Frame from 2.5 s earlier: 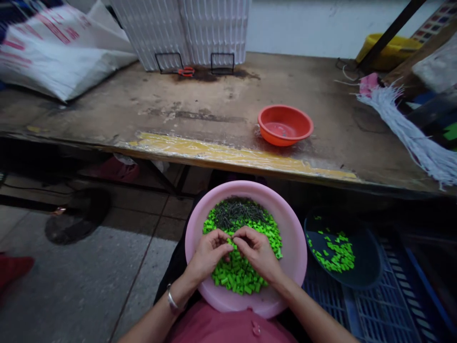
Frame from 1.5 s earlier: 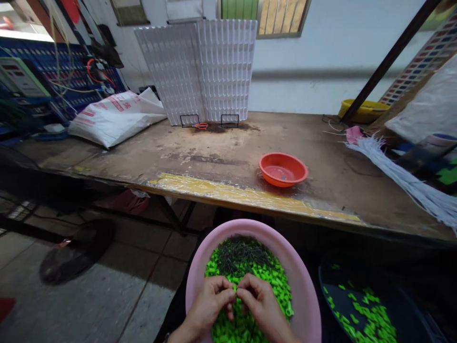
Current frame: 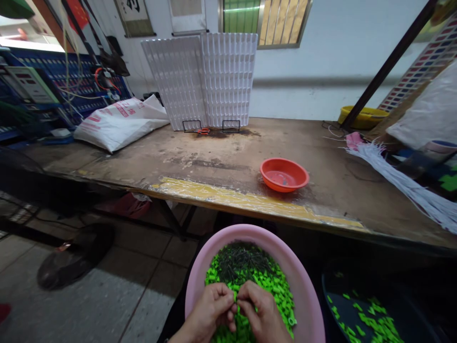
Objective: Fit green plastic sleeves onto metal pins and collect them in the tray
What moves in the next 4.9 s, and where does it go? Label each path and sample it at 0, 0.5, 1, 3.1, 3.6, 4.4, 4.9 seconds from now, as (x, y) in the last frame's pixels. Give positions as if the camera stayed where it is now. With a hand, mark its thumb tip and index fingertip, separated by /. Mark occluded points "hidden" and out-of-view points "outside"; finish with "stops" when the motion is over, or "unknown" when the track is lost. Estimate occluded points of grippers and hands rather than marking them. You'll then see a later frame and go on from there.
green plastic sleeve: (235, 296) (236, 297) (237, 299) hidden hidden (247, 299) (268, 308)

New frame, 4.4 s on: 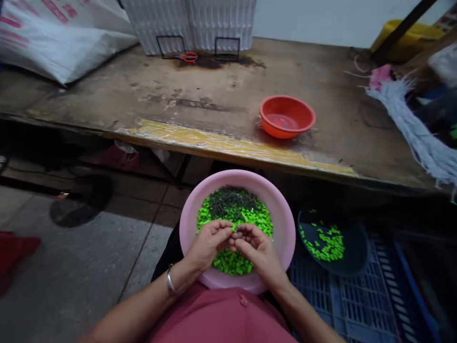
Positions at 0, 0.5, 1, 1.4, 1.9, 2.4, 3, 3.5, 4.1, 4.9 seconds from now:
green plastic sleeve: (234, 229) (252, 234) hidden hidden hidden hidden hidden hidden hidden hidden
green plastic sleeve: hidden hidden hidden hidden hidden (225, 227) (227, 224) (222, 228) (228, 228) (215, 227)
thin metal pin: hidden hidden hidden hidden hidden (234, 223) (231, 221) (228, 221) (231, 223) (240, 211)
left hand: (235, 228)/(232, 226) (240, 232)/(239, 232) (206, 226)/(208, 229) (216, 237)/(217, 238) (221, 230)/(220, 229) (226, 227)/(229, 226) (229, 221)/(226, 223) (228, 220)/(219, 227) (230, 221)/(230, 226) (222, 215)/(227, 216)
right hand: (234, 237)/(235, 229) (257, 233)/(256, 232) unknown

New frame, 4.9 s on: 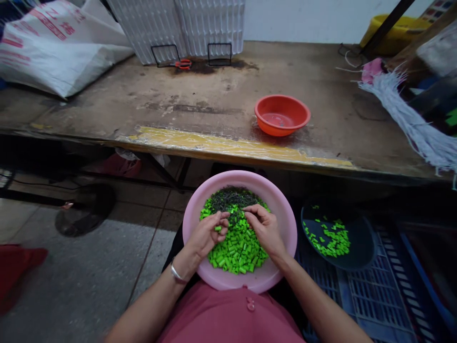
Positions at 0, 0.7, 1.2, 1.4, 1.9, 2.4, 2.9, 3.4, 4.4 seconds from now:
green plastic sleeve: (218, 228) (227, 224) (227, 222) (228, 222) (231, 223) (230, 226) (228, 230) (230, 233) (229, 227)
thin metal pin: (242, 211) (235, 220) (232, 222) (232, 223) (231, 224) (231, 224) (231, 231) stops
left hand: (224, 215)/(229, 216) (228, 223)/(226, 220) (226, 220)/(224, 221) (227, 221)/(224, 223) (233, 221)/(228, 226) (231, 226)/(230, 229) (227, 227)/(226, 231) (229, 227)/(226, 232) (230, 222)/(225, 228)
right hand: (245, 213)/(242, 213) (239, 221)/(237, 226) (236, 225)/(234, 227) (236, 226)/(233, 228) (235, 225)/(233, 230) (237, 229)/(228, 226) (236, 232)/(231, 235) stops

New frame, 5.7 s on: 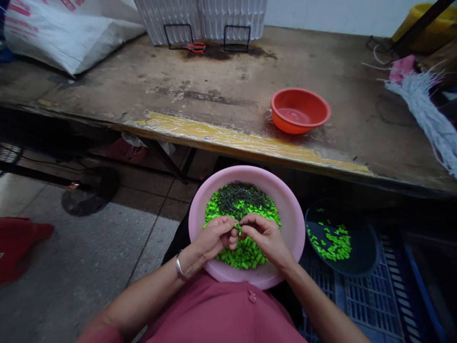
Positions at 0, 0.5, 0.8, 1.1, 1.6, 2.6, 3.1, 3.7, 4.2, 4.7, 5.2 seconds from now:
green plastic sleeve: (237, 227) (240, 229) (240, 229) (242, 230) (242, 231) (244, 232) (334, 236) hidden hidden hidden hidden
left hand: (237, 220)/(233, 228) (240, 223)/(237, 230) (241, 223)/(235, 231) (244, 226)/(237, 232) (246, 238)/(241, 242) (242, 228)/(239, 240) (226, 238)/(227, 238) (227, 256)/(225, 256) (225, 253)/(226, 256) (228, 226)/(228, 222) (235, 221)/(232, 225)
right hand: (240, 227)/(241, 228) (241, 233)/(239, 229) (251, 235)/(239, 229) (251, 235)/(242, 237) (250, 241)/(249, 251) (242, 237)/(244, 233) (332, 232)/(333, 234) (242, 229)/(238, 234) (236, 227)/(234, 229) (243, 221)/(239, 222) (245, 229)/(243, 231)

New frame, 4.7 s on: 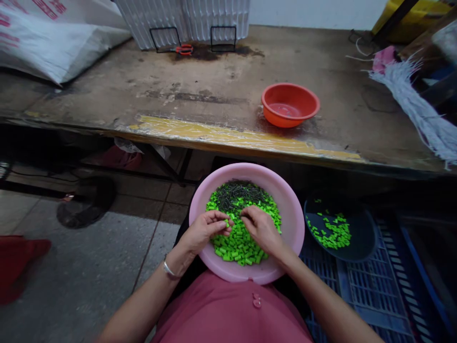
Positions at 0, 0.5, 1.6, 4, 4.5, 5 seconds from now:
green plastic sleeve: (227, 223) (235, 220) (237, 226) (239, 234) (241, 242) (245, 241)
left hand: (229, 223)/(229, 219) (235, 217)/(233, 221) (238, 224)/(237, 222) unknown
right hand: (243, 217)/(239, 218) (246, 223)/(243, 226) (245, 228)/(239, 230) (237, 237)/(239, 232) (242, 251)/(243, 239) (246, 246)/(247, 236)

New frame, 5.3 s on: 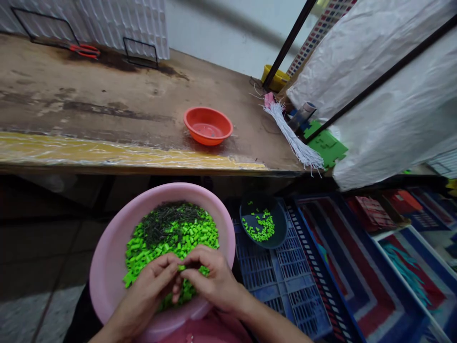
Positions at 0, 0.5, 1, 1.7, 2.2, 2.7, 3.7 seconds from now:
green plastic sleeve: (181, 269) (261, 229) hidden hidden hidden hidden hidden
green plastic sleeve: hidden hidden hidden (164, 276) (171, 265) (172, 263) (174, 271)
thin metal pin: hidden hidden hidden hidden (184, 253) (177, 261) (177, 272)
left hand: (180, 261)/(183, 271) (160, 278)/(166, 280) (169, 285)/(167, 294) (168, 275)/(173, 270) (172, 265)/(178, 264) (172, 265)/(172, 263) (175, 269)/(170, 280)
right hand: (184, 270)/(184, 267) (262, 222)/(262, 225) (185, 245)/(182, 250) (181, 242)/(177, 243) (186, 252)/(185, 254) (181, 261)/(177, 268) (177, 271)/(176, 275)

